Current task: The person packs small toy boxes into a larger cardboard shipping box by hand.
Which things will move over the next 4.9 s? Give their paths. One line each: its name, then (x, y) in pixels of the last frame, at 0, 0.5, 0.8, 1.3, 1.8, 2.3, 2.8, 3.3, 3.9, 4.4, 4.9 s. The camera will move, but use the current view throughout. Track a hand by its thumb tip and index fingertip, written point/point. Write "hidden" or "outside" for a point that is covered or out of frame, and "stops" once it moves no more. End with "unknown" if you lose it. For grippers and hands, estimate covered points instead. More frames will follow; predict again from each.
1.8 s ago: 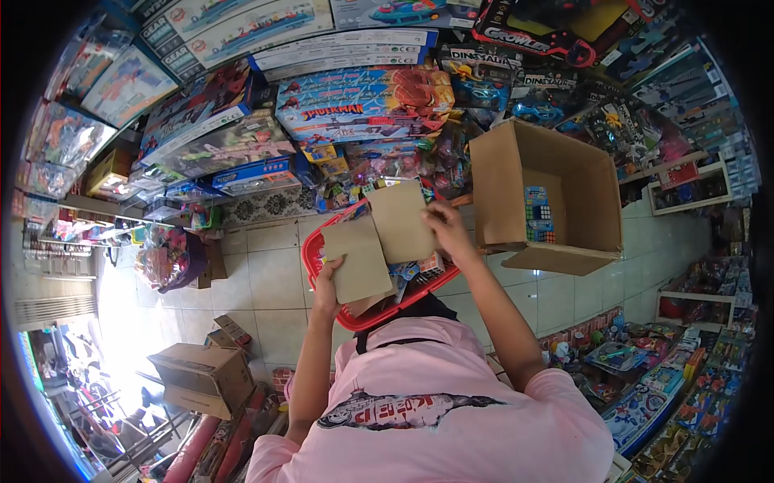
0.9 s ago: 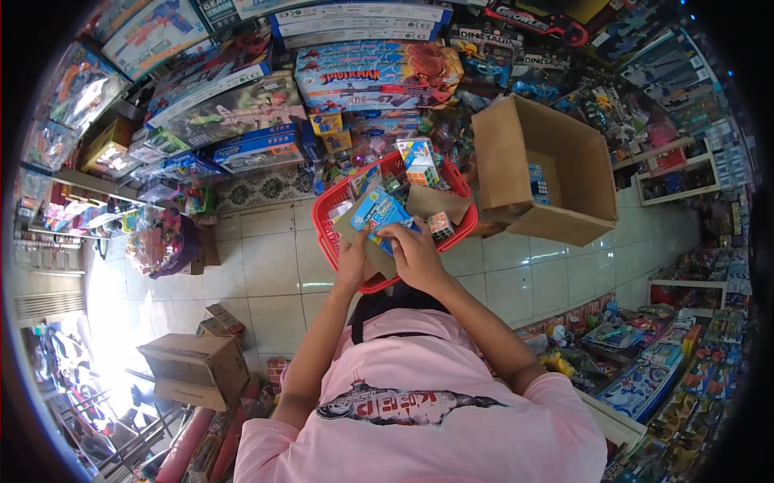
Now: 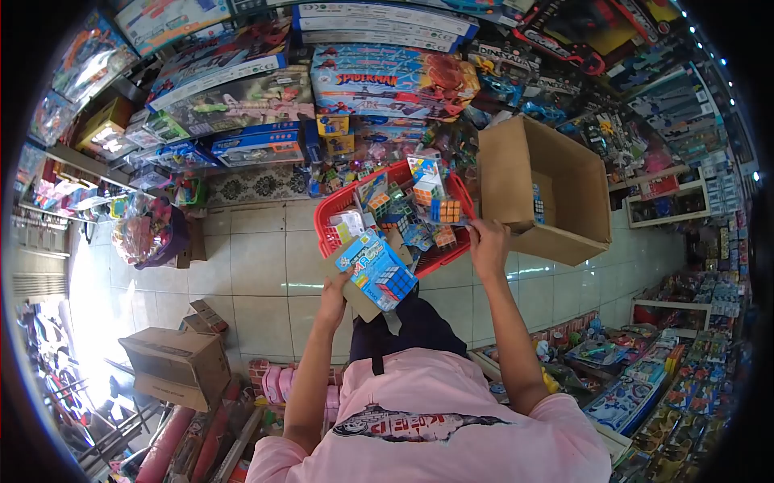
blue carded puzzle cube pack, blue face: (360, 291) (440, 284) (515, 296) (539, 288) (532, 211) (519, 180) (523, 172) (525, 177) (542, 159) stops
blue carded puzzle cube pack, blue face: (377, 272) (454, 267) (518, 281) (532, 269) (522, 197) (510, 176) (506, 171) (509, 175) (553, 154) (527, 174) (510, 180)
blue carded puzzle cube pack, white face: (449, 216) (546, 246) (580, 285) (592, 281) (602, 231) (578, 183) (499, 172) (492, 172) stops
left hand: (348, 270)/(347, 263) (433, 264)/(434, 255) (508, 280)/(508, 271) (527, 268)/(521, 257) (518, 186)/(509, 181) (501, 165)/(494, 161) (500, 163)/(488, 159) (502, 170)/(491, 166) (530, 149)/(516, 150) (521, 152)/(509, 151) (521, 156)/(508, 154)
right hand: (470, 228)/(472, 225) (561, 263)/(561, 262) (587, 285)/(587, 281) (596, 280)/(593, 272) (616, 233)/(598, 220) (585, 177)/(575, 179) (502, 168)/(503, 171) (496, 174)/(500, 176) (572, 166)/(558, 156) (531, 173)/(529, 176) (515, 181)/(517, 188)

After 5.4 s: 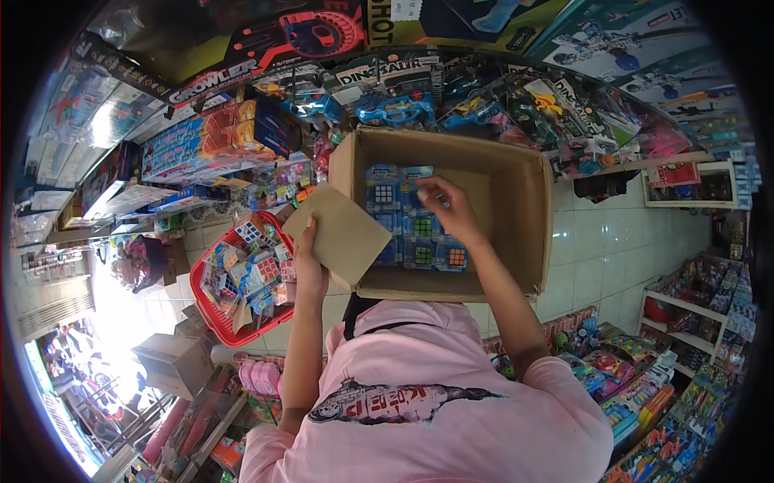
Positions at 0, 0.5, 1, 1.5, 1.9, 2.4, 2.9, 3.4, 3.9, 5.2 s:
blue carded puzzle cube pack, blue face: (337, 233) (416, 229) (464, 193) (454, 185) (458, 187) (458, 252) hidden hidden hidden hidden
blue carded puzzle cube pack, white face: hidden hidden hidden hidden hidden hidden hidden hidden (228, 339) (210, 329)
left hand: (309, 221)/(319, 210) (391, 229)/(410, 214) (475, 217)/(460, 197) (448, 225)/(439, 200) (438, 216)/(430, 206) (371, 350)/(370, 345) (405, 402)/(408, 402) (362, 396)/(366, 394) (256, 380)/(255, 374) (198, 336)/(208, 330)
right hand: (420, 198)/(417, 187) (427, 240)/(436, 217) (474, 198)/(469, 200) (453, 198)/(458, 185) (458, 187)/(458, 178) (392, 327)/(384, 325) (482, 313)/(488, 309) (387, 313)/(392, 310) (252, 346)/(256, 342) (260, 315)/(254, 304)

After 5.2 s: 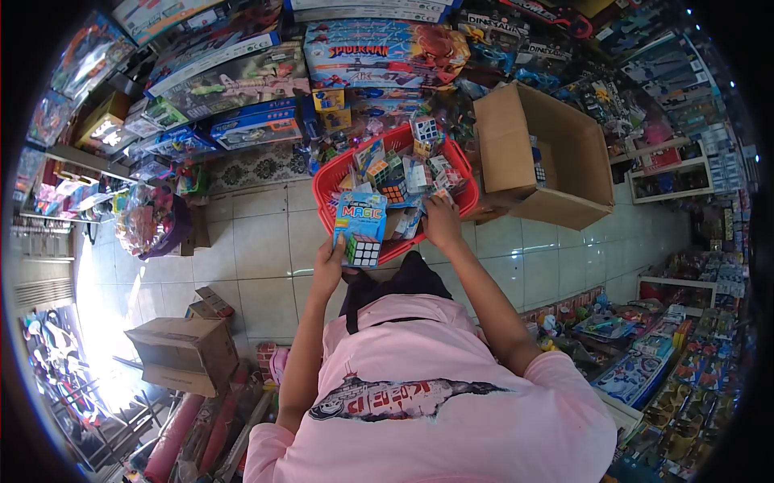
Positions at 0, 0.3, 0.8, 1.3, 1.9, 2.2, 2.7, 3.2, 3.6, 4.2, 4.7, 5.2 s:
blue carded puzzle cube pack, white face: (359, 229) (350, 231) (347, 230) (350, 209) (342, 216) (334, 221) (323, 213) (329, 202) (361, 186) (517, 200) (551, 191) (550, 139)
blue carded puzzle cube pack, blue face: (395, 191) (396, 191) (383, 162) (358, 249) (347, 260) (345, 267) (336, 261) (343, 249) (369, 237) (503, 246) (538, 231) (543, 179)
blue carded puzzle cube pack, red face: hidden hidden hidden hidden hidden hidden hidden (411, 204) (462, 168) (584, 211) (600, 219) (597, 190)
left hand: (342, 237)/(351, 234) (332, 239)/(343, 235) (325, 237)/(339, 238) (317, 240)/(348, 242) (325, 255)/(331, 247) (321, 262)/(324, 250) (313, 256)/(318, 243) (320, 244)/(324, 232) (347, 231)/(351, 220) (503, 236)/(500, 231) (542, 221)/(536, 216) (545, 161)/(536, 163)
right hand: (428, 214)/(425, 200) (428, 201)/(422, 195) (427, 189)/(418, 180) (394, 230)/(369, 221) (411, 198)/(412, 193) (413, 196)/(414, 197) (415, 203)/(419, 207) (432, 184)/(431, 196) (501, 186)/(497, 193) (605, 238)/(601, 232) (614, 240)/(611, 226) (614, 203)/(610, 199)

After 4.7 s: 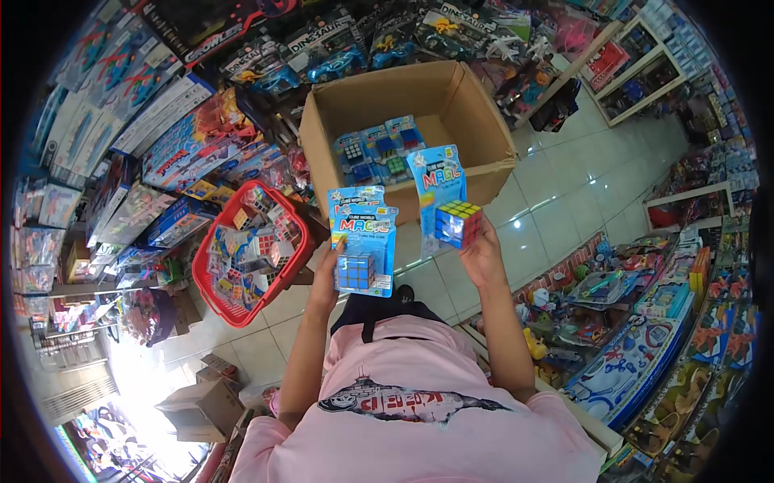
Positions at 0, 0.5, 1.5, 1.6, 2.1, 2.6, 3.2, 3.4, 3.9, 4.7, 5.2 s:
blue carded puzzle cube pack, white face: (356, 199) (352, 132) (336, 123) (338, 124) (350, 118) (370, 98) (369, 98) (371, 103) (373, 126) (379, 122) (426, 109)
blue carded puzzle cube pack, blue face: (363, 251) (361, 180) (368, 154) (369, 156) (379, 148) (399, 126) (398, 110) (407, 105) (442, 143) (444, 150) (444, 150)
blue carded puzzle cube pack, red face: (444, 200) (455, 143) (451, 162) (452, 162) (452, 166) (455, 173) stops
left hand: (339, 246)/(349, 236) (334, 170)/(345, 169) (346, 153)/(348, 152) (348, 154)/(349, 155) (360, 144)/(358, 146) (381, 116)/(379, 120) (381, 117)/(380, 124) (380, 116)/(380, 124) (366, 134)/(370, 138) (372, 129)/(376, 133) (370, 127)/(366, 126)
right hand: (470, 224)/(466, 203) (481, 159)/(477, 155) (454, 163)/(458, 160) (449, 162)/(450, 160) (459, 182)/(459, 185) (422, 130)/(420, 132) (418, 95)/(410, 98) (422, 93)/(419, 95) (449, 140)/(449, 136) (405, 111)/(401, 100) (438, 118)/(429, 105)

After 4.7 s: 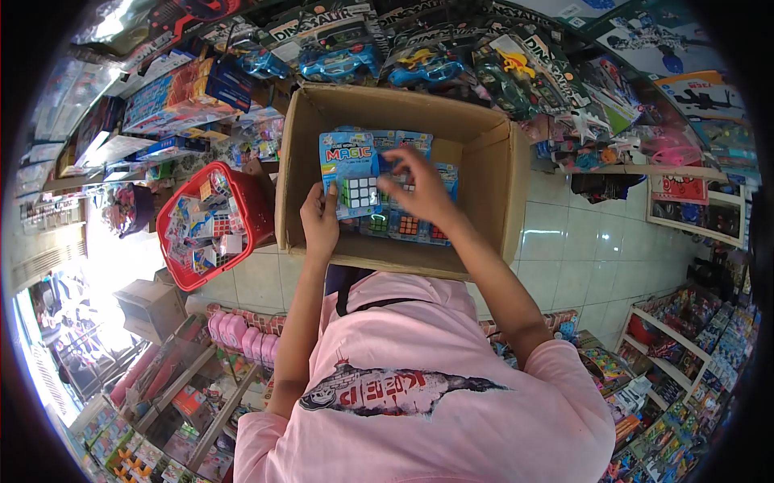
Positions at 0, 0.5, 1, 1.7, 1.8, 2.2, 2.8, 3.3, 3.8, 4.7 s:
blue carded puzzle cube pack, white face: (351, 175) (437, 155) (443, 165) stops
left hand: (335, 186)/(341, 188) (329, 189)/(329, 180) (272, 225)/(277, 219) (325, 317)/(320, 312) (322, 315)/(317, 309) (296, 289)/(299, 289) (261, 351)/(267, 349) (174, 292)/(172, 286) (179, 277)/(177, 268) (168, 298)/(175, 292)
right hand: (381, 185)/(389, 160) (445, 175)/(442, 154) (436, 178)/(443, 160) (523, 195)/(520, 196) (490, 225)/(489, 228) (418, 273)/(422, 275) (295, 262)/(296, 262) (185, 260)/(181, 255) (192, 250)/(188, 248) (162, 246)/(166, 243)

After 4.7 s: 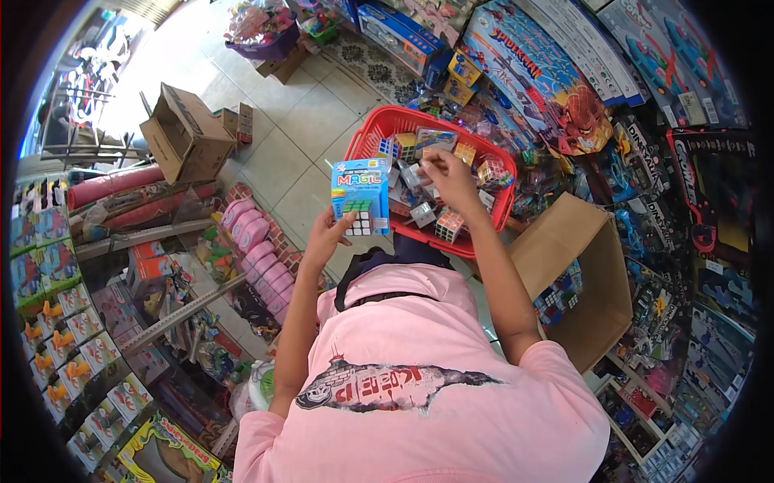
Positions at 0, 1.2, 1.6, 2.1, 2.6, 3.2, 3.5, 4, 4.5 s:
blue carded puzzle cube pack, white face: (360, 197) (339, 244) (351, 283) (383, 293) (484, 304) (588, 302) (568, 300) (561, 330) (552, 321)
white puzzle cube pack, green face: hidden (420, 214) (393, 299) (439, 328) (536, 347) (601, 340) (604, 339) (612, 355) (610, 354)
left hand: (353, 213)/(355, 209) (337, 260)/(335, 246) (350, 298)/(346, 278) (377, 304)/(377, 287) (477, 316)/(474, 289) (589, 313)/(584, 290) (576, 304)/(569, 283) (564, 339)/(560, 320) (555, 323)/(546, 307)
right hand: (422, 166)/(422, 166) (435, 212)/(437, 206) (406, 277)/(402, 272) (466, 302)/(454, 305) (567, 333)/(555, 333) (622, 334)/(614, 327) (623, 335)/(615, 328) (629, 351)/(624, 349) (627, 349)/(621, 347)

